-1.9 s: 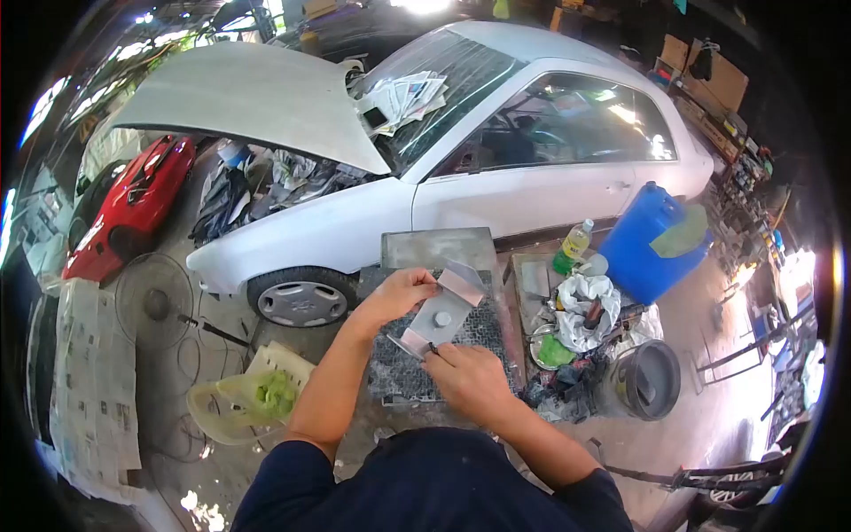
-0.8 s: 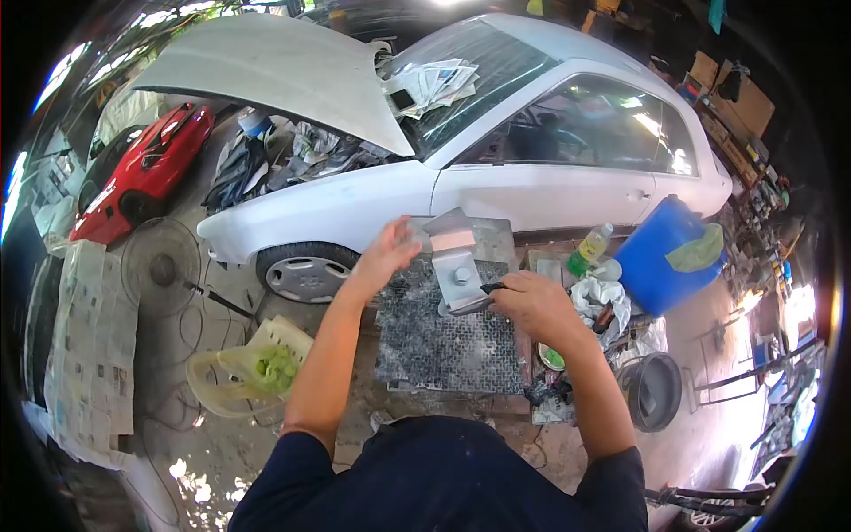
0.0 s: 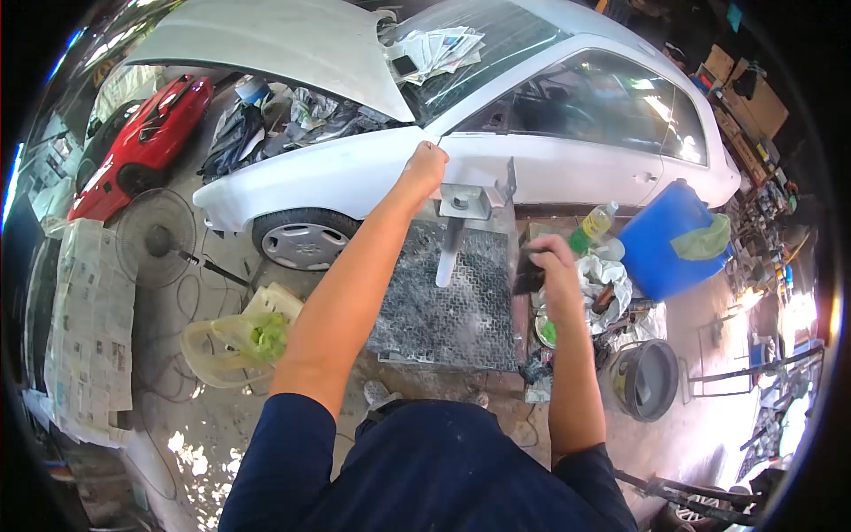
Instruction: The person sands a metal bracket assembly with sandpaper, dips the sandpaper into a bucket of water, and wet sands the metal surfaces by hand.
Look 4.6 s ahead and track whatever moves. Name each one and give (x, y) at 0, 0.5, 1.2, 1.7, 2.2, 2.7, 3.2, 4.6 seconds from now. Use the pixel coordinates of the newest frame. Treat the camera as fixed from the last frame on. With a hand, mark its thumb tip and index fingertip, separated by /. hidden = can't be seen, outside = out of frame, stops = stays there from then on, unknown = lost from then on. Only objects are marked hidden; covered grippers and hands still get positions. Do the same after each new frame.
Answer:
grey metal bracket assembly: (464, 203) (470, 201) (487, 205) (495, 209) (494, 212) (490, 217) (474, 215) (427, 252)
folded black sandpaper: (528, 271) (466, 259) (471, 256) (476, 260) (477, 269) (467, 278) (446, 303) (462, 308)
left hand: (443, 157)/(444, 159) (451, 157)/(452, 161) (465, 162)/(460, 160) (476, 163)/(471, 163) (475, 167)/(469, 166) (474, 172)/(472, 173) (458, 173)/(456, 173) (389, 245)/(391, 245)
right hand: (533, 254)/(533, 245) (448, 228)/(455, 219) (458, 229)/(465, 223) (464, 229)/(470, 223) (466, 236)/(473, 231) (473, 240)/(476, 236) (452, 273)/(460, 269) (542, 258)/(560, 253)

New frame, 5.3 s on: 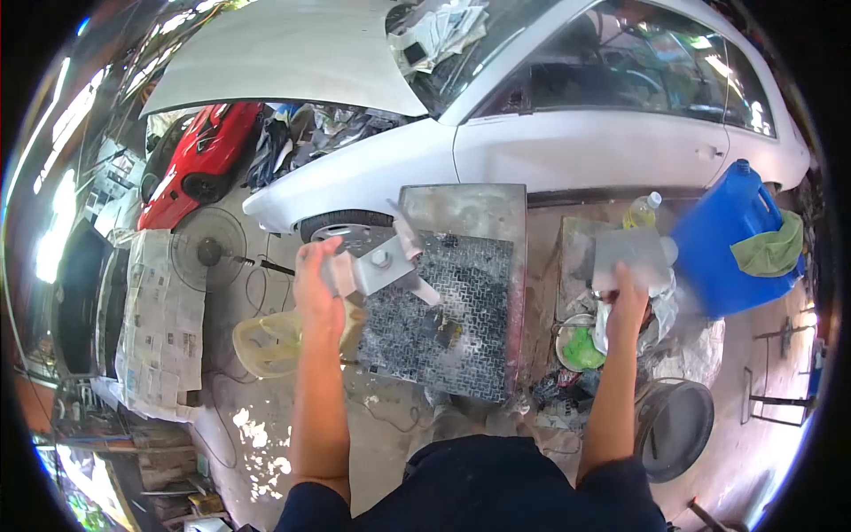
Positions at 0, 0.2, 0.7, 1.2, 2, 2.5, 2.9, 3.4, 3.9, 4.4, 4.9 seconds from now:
grey metal bracket assembly: (382, 263) (391, 257) (375, 274) (366, 273) (362, 273) (372, 277) (383, 274) (387, 272) (404, 268) (402, 272) (410, 264)
folded black sandpaper: (447, 332) (447, 332) (447, 332) (447, 332) (447, 332) (447, 332) (447, 332) (447, 332) (532, 357) (627, 379) (668, 418)
wide metal putty scraper: (629, 259) (527, 306) (444, 294) (468, 294) (434, 292) (476, 309) (552, 351) (589, 247) stops
left hand: (318, 247)/(322, 246) (329, 228)/(337, 226) (329, 251)/(334, 261) (320, 261)/(319, 264) (320, 262)/(322, 263) (332, 263)/(335, 262) (331, 260)/(337, 249) (328, 264)/(337, 249) (350, 253)/(351, 237) (347, 251)/(352, 237) (359, 238)/(368, 222)
right hand: (622, 266)/(619, 267) (511, 321)/(508, 314) (411, 316)/(411, 319) (405, 320)/(398, 327) (378, 324)/(375, 337) (409, 337)/(405, 337) (528, 375)/(532, 372) (584, 270)/(593, 269) (437, 340)/(448, 322) (626, 393)/(636, 371) (662, 426)/(668, 417)

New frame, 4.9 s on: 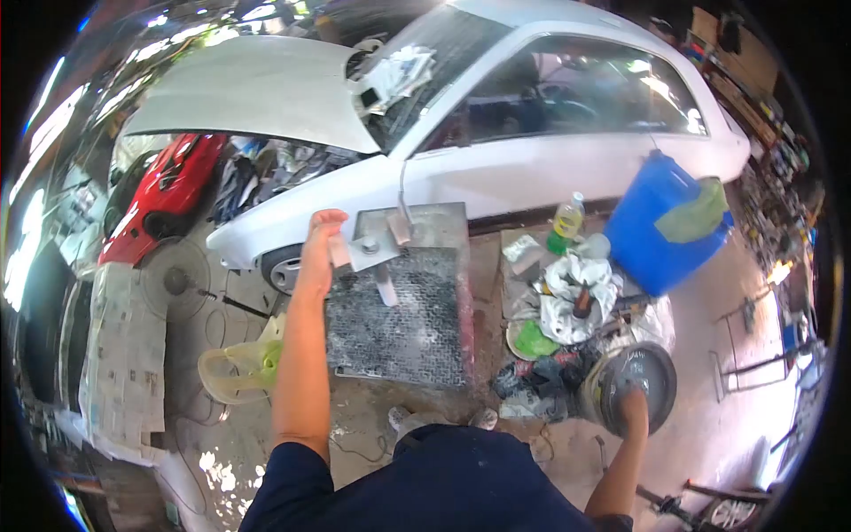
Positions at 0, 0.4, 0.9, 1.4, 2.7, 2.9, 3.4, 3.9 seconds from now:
folded black sandpaper: (630, 386) (641, 394) (618, 396) hidden (343, 229) (339, 229) (334, 245) (330, 257)
left hand: (333, 226)/(339, 216) (341, 214)/(350, 205) (337, 206)/(348, 200) (342, 201)/(354, 185) (330, 210)/(342, 186) (331, 203)/(344, 184) (334, 205)/(347, 187) (331, 210)/(346, 190)
right hand: (626, 392)/(630, 384) (639, 402)/(647, 391) (604, 427)/(618, 413) (393, 304)/(384, 277) (349, 245)/(352, 235) (346, 245)/(347, 234) (343, 258)/(341, 247) (337, 262)/(335, 249)

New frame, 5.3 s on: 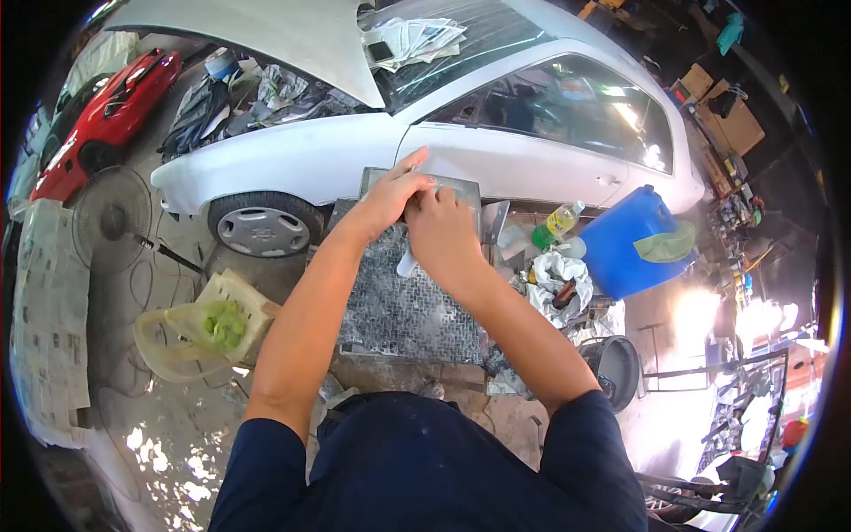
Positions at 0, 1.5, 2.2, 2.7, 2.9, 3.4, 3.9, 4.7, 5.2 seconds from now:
left hand: (424, 177)/(426, 155) (446, 174)/(441, 153) (446, 164)/(437, 145) (449, 163)/(439, 145) (449, 159)/(439, 140) (442, 160)/(430, 138) (441, 160)/(417, 133) (436, 167)/(425, 138) (426, 172)/(415, 141)

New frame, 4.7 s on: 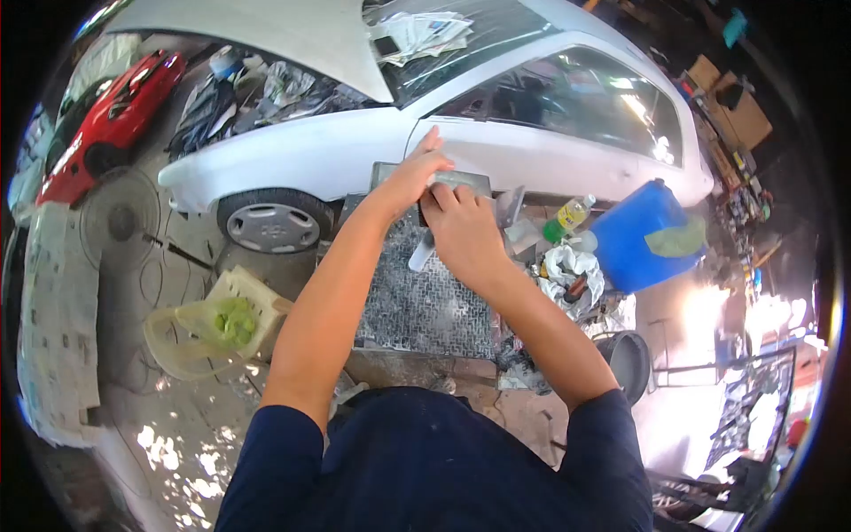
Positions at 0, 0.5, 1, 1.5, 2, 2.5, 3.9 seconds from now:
grey metal bracket assembly: (492, 210) (474, 199) (493, 205) (498, 205) (496, 206) (506, 209) (498, 204)
folded black sandpaper: (425, 210) (422, 198) (432, 191) (439, 193) (441, 212) (457, 186) (441, 196)
left hand: (449, 161)/(436, 132) (439, 167)/(426, 135) (453, 165)/(435, 137) (460, 164)/(440, 134) (469, 163)/(450, 130) (476, 164)/(457, 141) (474, 125)/(466, 109)
right hand: (439, 213)/(432, 193) (435, 220)/(434, 196) (442, 209)/(444, 194) (450, 213)/(449, 195) (451, 228)/(450, 213) (457, 211)/(458, 200) (450, 208)/(449, 199)

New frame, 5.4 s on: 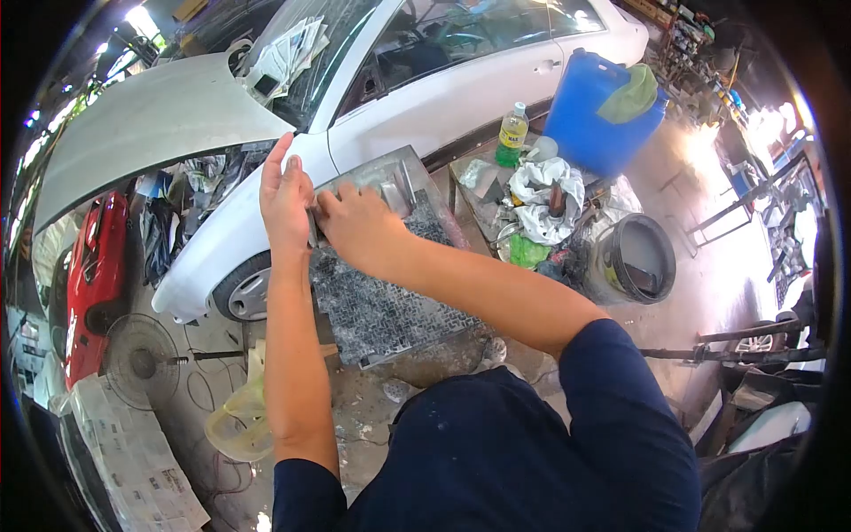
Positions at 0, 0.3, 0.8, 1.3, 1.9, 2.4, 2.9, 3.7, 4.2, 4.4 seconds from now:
grey metal bracket assembly: (379, 199) (376, 199) (376, 195) (365, 200) (361, 200) (374, 193) (374, 193) (371, 195) (386, 187) (371, 196)
folded black sandpaper: (319, 217) (317, 216) (316, 213) (327, 232) (320, 238) (321, 214) (329, 226) (328, 228) (334, 207) (332, 234)
left hand: (293, 156)/(293, 137) (293, 157)/(294, 138) (292, 155)/(295, 136) (295, 146)/(301, 127) (287, 151)/(296, 131) (299, 150)/(307, 129) (304, 148)/(311, 128) (304, 149)/(311, 128) (309, 149)/(315, 128) (304, 149)/(308, 128)
right hand: (340, 229)/(339, 218) (339, 227)/(334, 214) (336, 226)/(332, 210) (351, 243)/(337, 226) (340, 244)/(330, 229) (345, 232)/(334, 215) (349, 234)/(338, 216) (349, 237)/(335, 219) (352, 221)/(332, 197) (357, 241)/(336, 219)

